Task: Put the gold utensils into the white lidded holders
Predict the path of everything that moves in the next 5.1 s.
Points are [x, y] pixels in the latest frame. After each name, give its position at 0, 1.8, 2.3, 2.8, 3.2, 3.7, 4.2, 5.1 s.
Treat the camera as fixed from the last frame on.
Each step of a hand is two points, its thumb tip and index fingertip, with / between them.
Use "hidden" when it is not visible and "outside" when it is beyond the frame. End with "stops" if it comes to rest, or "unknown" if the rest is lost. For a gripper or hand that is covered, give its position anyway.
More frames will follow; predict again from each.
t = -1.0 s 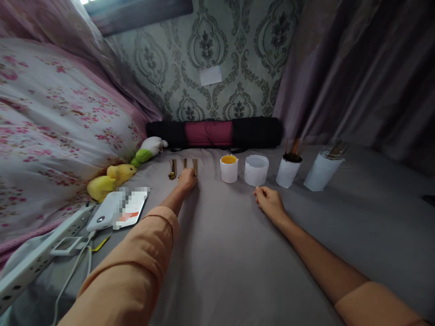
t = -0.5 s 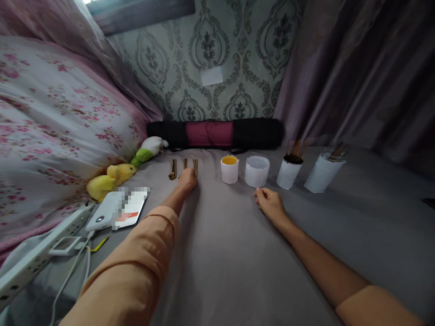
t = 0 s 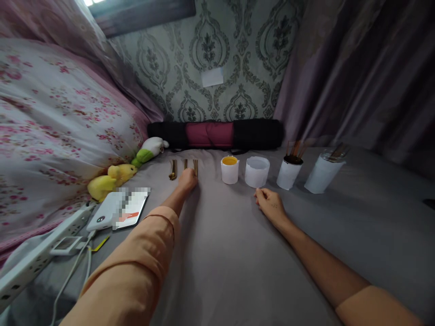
gold spoon: hidden [195, 168] [198, 169] [202, 172] [206, 174] [212, 178] [212, 177] [225, 167]

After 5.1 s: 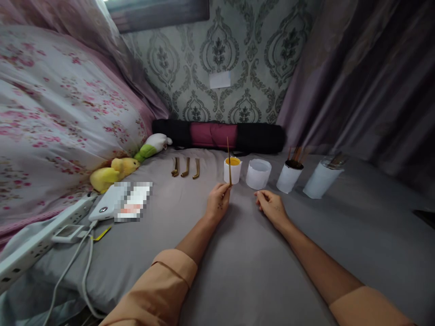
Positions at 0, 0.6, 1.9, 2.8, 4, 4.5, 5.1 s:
gold spoon: [230, 167] [250, 171] [263, 189] [262, 190] [265, 189] [262, 193] [262, 193]
left hand: [232, 189]/[236, 185] [236, 195]/[243, 190] [240, 201]/[244, 197] [237, 198]/[242, 195] [245, 201]/[249, 203] stops
right hand: [258, 192]/[254, 195] [256, 191]/[252, 192] [256, 193]/[252, 189] [257, 191]/[253, 191] [259, 191]/[256, 192] [263, 190]/[260, 191] [278, 186]/[272, 186]

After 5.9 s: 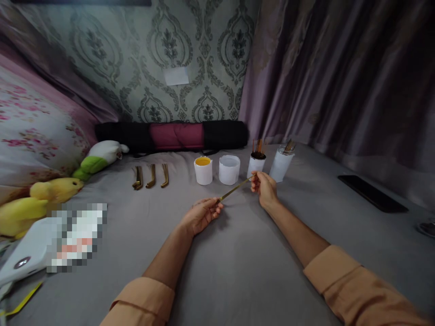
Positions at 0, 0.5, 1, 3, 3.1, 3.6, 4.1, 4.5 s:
gold spoon: [235, 189] [234, 189] [234, 187] [274, 143] [272, 142] [265, 146] [261, 151] [260, 152]
right hand: [257, 172]/[253, 173] [255, 172]/[254, 175] [256, 169]/[255, 172] [297, 117]/[291, 120] [292, 120]/[286, 123] [278, 129]/[273, 132] [268, 139]/[264, 141] [268, 142]/[265, 146]

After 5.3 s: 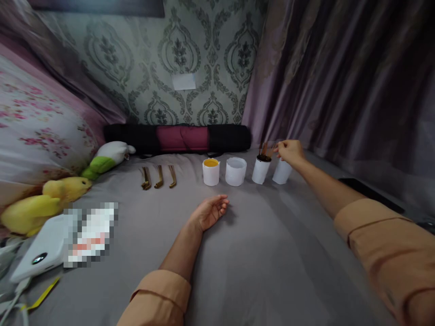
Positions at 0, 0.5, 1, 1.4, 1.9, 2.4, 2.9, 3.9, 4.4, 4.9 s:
left hand: [223, 197]/[226, 196] [224, 197]/[226, 197] [223, 198]/[226, 197] [222, 197]/[225, 197] [221, 195]/[224, 196] [220, 195]/[223, 195] [222, 194]/[224, 194] [200, 182]/[199, 183] unknown
right hand: [279, 145]/[274, 149] [282, 143]/[276, 146] [284, 141]/[278, 145] [283, 146]/[277, 150] [259, 168]/[257, 173] [244, 179]/[243, 185] [243, 184]/[242, 190] stops

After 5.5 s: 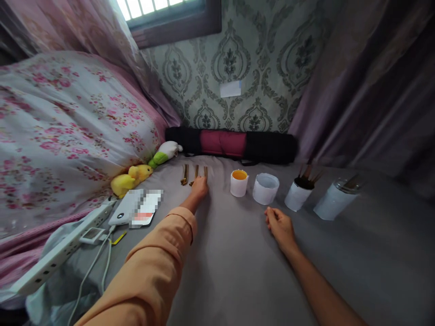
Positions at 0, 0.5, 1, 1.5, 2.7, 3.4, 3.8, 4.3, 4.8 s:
gold spoon: hidden hidden hidden hidden hidden [207, 173] [207, 173] [214, 180] [218, 186]
left hand: [206, 184]/[207, 183] [204, 185]/[207, 184] [205, 185]/[208, 184] [206, 185]/[208, 183] [206, 183]/[208, 184] [207, 182]/[208, 182] [211, 183]/[212, 183] [217, 186]/[215, 186] [226, 197]/[226, 194]

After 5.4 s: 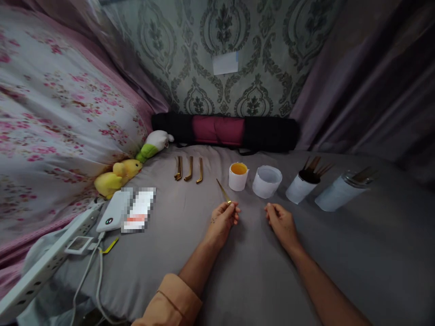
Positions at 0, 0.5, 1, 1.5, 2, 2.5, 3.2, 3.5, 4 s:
gold spoon: [224, 192] [223, 193] [225, 186] [242, 187] [258, 198] [267, 204] [268, 209] stops
left hand: [235, 204]/[239, 204] [236, 206]/[239, 203] [237, 210]/[240, 204] [240, 215]/[246, 209] [241, 219]/[248, 212] [242, 220]/[248, 214] stops

